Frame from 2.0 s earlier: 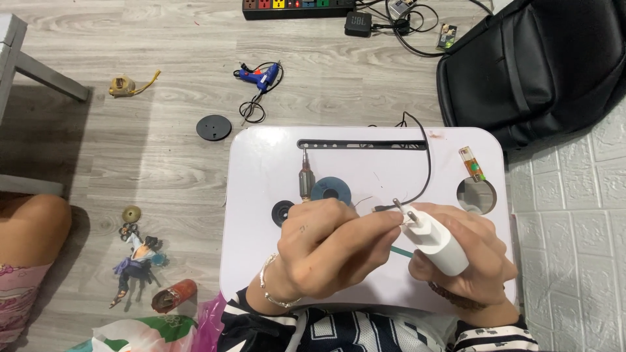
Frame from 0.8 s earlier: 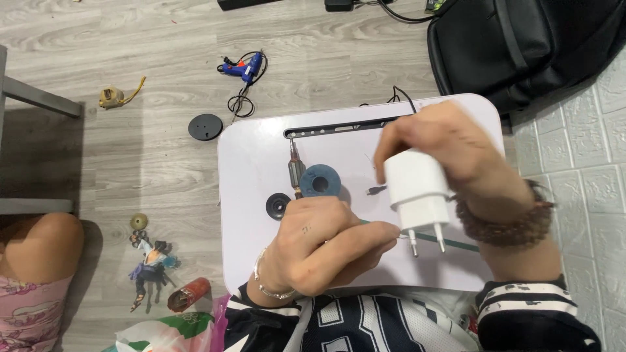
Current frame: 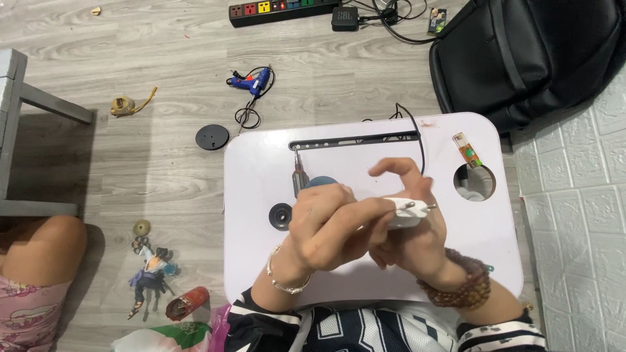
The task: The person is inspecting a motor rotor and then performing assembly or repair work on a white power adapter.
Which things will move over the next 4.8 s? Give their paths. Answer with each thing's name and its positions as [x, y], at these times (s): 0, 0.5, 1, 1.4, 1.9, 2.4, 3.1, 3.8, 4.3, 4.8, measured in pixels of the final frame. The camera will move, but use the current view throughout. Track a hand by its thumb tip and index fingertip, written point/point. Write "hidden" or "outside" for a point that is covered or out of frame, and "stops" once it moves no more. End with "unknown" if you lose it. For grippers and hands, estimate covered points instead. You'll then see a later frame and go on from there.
white power adapter: [406, 211] [402, 221] [421, 217] [457, 239] [459, 186] [433, 205] [401, 204] [428, 180] [434, 173] [419, 184]
left hand: [385, 210]/[391, 205] [373, 207]/[377, 199] [377, 195]/[373, 189] [383, 216]/[379, 199] [400, 229]/[398, 220] [402, 250]/[402, 235] [373, 191]/[368, 187] [382, 186]/[377, 189] [396, 197]/[389, 198] [393, 207]/[394, 200]
right hand: [434, 181]/[371, 169] [413, 242]/[361, 203] [499, 212]/[427, 164] [452, 288]/[421, 201] [447, 188]/[449, 146] [468, 193]/[395, 186] [429, 176]/[357, 160] [457, 196]/[415, 154] [442, 181]/[418, 145] [431, 145]/[379, 147]

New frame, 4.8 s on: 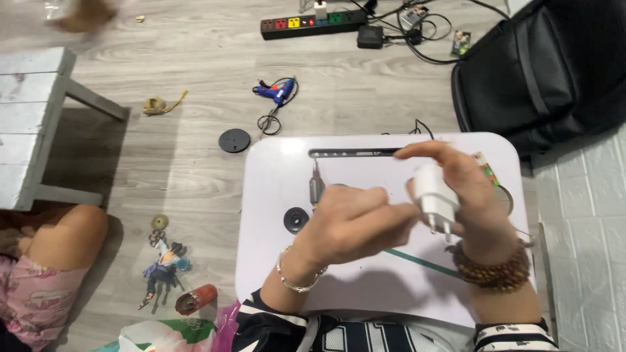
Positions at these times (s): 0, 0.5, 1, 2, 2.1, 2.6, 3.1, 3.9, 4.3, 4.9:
white power adapter: [436, 196] [406, 201] [431, 211] [461, 197] [462, 186] [432, 192] [417, 190] [464, 203] [444, 186] [436, 207]
left hand: [410, 215]/[411, 208] [377, 184]/[382, 188] [381, 196]/[378, 193] [411, 204]/[405, 202] [410, 206]/[406, 206] [416, 229]/[416, 218] [386, 201]/[381, 195] [407, 207]/[412, 206] [406, 218]/[409, 209] [398, 213]/[404, 210]
right hand: [451, 159]/[398, 158] [405, 224]/[365, 195] [411, 266]/[418, 168] [438, 221]/[462, 165] [451, 213]/[501, 149] [437, 175]/[401, 168] [396, 208]/[400, 179] [463, 202]/[467, 175] [448, 198]/[423, 156] [422, 207]/[408, 186]

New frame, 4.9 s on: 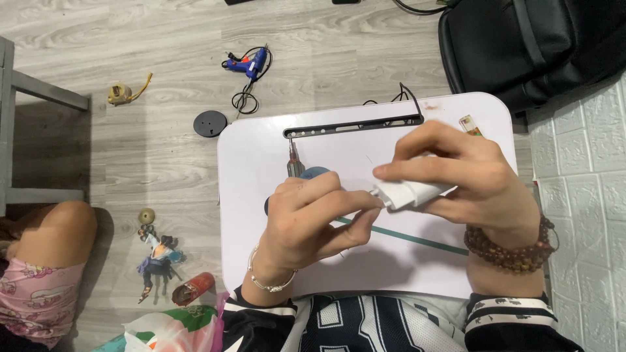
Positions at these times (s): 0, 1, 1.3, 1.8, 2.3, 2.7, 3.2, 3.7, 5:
white power adapter: [411, 192] [395, 206] [388, 191] [406, 207] [411, 211] [405, 205] [418, 222] [421, 210] [358, 175]
thin metal wire: hidden hidden [355, 174] [362, 185] [368, 195] [340, 202] hidden hidden hidden
left hand: [370, 201]/[375, 199] [361, 198]/[349, 188] [349, 183]/[343, 174] [363, 200]/[359, 186] [364, 198]/[363, 183] [352, 189]/[359, 185] [351, 176]/[355, 183] [380, 189]/[374, 183] [318, 146]/[321, 148]
right hand: [396, 193]/[379, 171] [387, 262]/[380, 185] [386, 189]/[366, 160] [383, 208]/[389, 173] [385, 213]/[392, 178] [379, 209]/[395, 171] [392, 241]/[404, 203] [401, 261]/[422, 179] [337, 227]/[328, 140]

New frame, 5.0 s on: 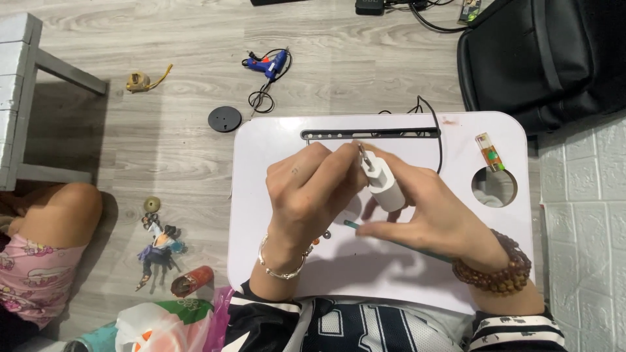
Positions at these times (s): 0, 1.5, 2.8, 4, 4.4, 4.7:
white power adapter: [382, 183] [382, 197] [410, 187] [419, 197] [419, 203] [424, 214]
left hand: [352, 150]/[354, 152] [358, 167]/[353, 169] [389, 213]/[388, 208] [373, 191]/[373, 183] [374, 195]/[376, 190] [385, 209]/[385, 199]
right hand: [357, 232]/[355, 147] [369, 227]/[368, 150] [430, 173]/[376, 152] [433, 206]/[402, 180] [420, 220]/[407, 178] [420, 228]/[414, 184]

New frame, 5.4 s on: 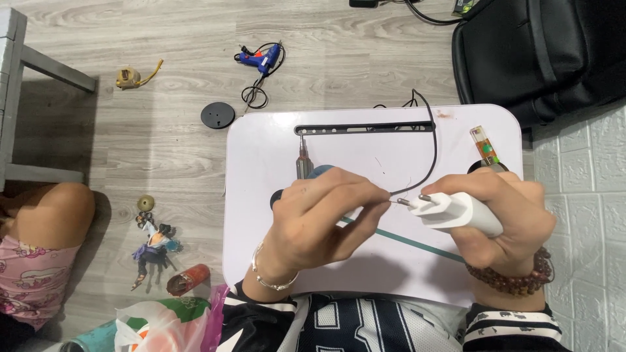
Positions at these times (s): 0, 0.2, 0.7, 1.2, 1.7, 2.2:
white power adapter: [456, 212] [452, 209] [442, 205] [439, 205] [440, 214] [460, 221]
thin metal wire: [393, 201] [357, 226] [353, 226] [356, 208] [368, 211] hidden
left hand: [384, 196]/[381, 194] [390, 198]/[388, 196] [386, 193]/[386, 193] [385, 197]/[385, 192] [385, 202]/[383, 195] [396, 215]/[391, 208]
right hand: [450, 221]/[436, 189] [447, 212]/[434, 186] [443, 203]/[421, 184] [416, 212]/[417, 184] [418, 222]/[419, 193] [441, 233]/[438, 194]

